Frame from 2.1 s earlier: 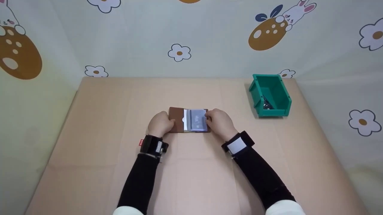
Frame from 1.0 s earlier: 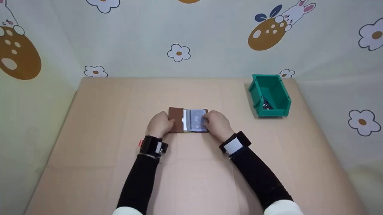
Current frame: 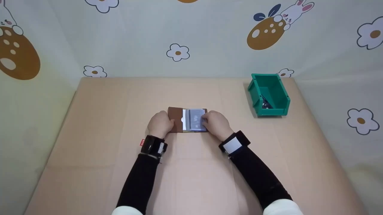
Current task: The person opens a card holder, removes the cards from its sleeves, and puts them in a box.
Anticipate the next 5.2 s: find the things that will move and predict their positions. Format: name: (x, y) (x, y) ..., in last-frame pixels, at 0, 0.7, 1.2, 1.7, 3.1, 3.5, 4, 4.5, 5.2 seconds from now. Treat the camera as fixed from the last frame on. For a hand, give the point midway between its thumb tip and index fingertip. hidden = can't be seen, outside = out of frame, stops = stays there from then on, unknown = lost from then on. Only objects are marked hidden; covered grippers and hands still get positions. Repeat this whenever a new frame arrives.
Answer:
left hand: (167, 122) (171, 120) (172, 121) (171, 121) (190, 126) (188, 126) (176, 122) (167, 127) (167, 129)

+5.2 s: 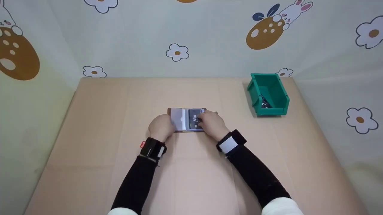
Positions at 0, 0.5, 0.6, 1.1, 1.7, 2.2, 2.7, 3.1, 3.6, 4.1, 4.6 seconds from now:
left hand: (167, 128) (167, 127) (167, 126) (166, 123) (166, 124) (166, 124) (166, 124) (168, 122) (182, 122) (185, 124) (185, 124)

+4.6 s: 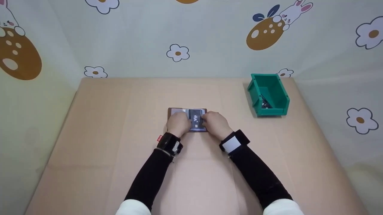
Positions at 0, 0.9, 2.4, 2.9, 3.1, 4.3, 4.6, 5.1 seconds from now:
black VIP card: (195, 119) (192, 119) (184, 117) (186, 116) (187, 115) (193, 115) stops
left hand: (186, 124) (184, 124) (174, 121) (175, 121) (177, 121) (181, 121) stops

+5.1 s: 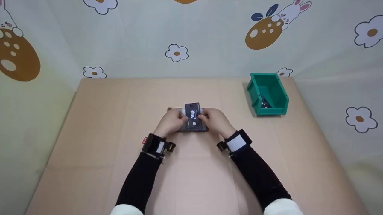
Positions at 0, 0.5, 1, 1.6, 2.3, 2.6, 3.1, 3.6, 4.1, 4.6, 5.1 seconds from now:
black VIP card: (193, 115) (198, 112) (211, 107) (250, 94) (273, 92) (265, 101) stops
left hand: (183, 121) (176, 120) (166, 124) stops
right hand: (198, 119) (203, 116) (216, 111) (253, 98) (279, 96) (277, 98) (273, 98) (258, 99) (235, 105) (213, 115) (201, 122)

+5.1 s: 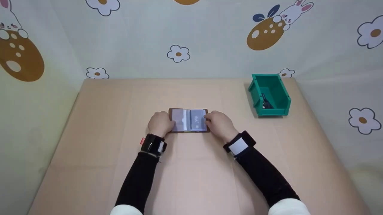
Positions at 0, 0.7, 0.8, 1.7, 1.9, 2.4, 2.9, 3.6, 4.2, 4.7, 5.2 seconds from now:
left hand: (168, 126) (168, 126) (168, 126) (168, 125) (168, 125) (168, 125) (169, 121) (191, 129) (192, 128) (191, 127) (179, 124)

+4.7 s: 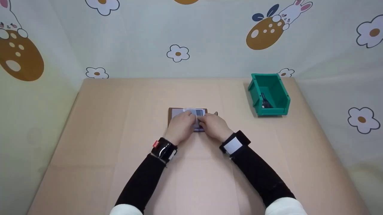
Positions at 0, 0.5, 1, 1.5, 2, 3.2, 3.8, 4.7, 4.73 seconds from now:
left hand: (191, 126) (179, 123) (169, 125) (168, 127) (168, 126) (168, 126) (168, 126) (183, 123) (184, 123)

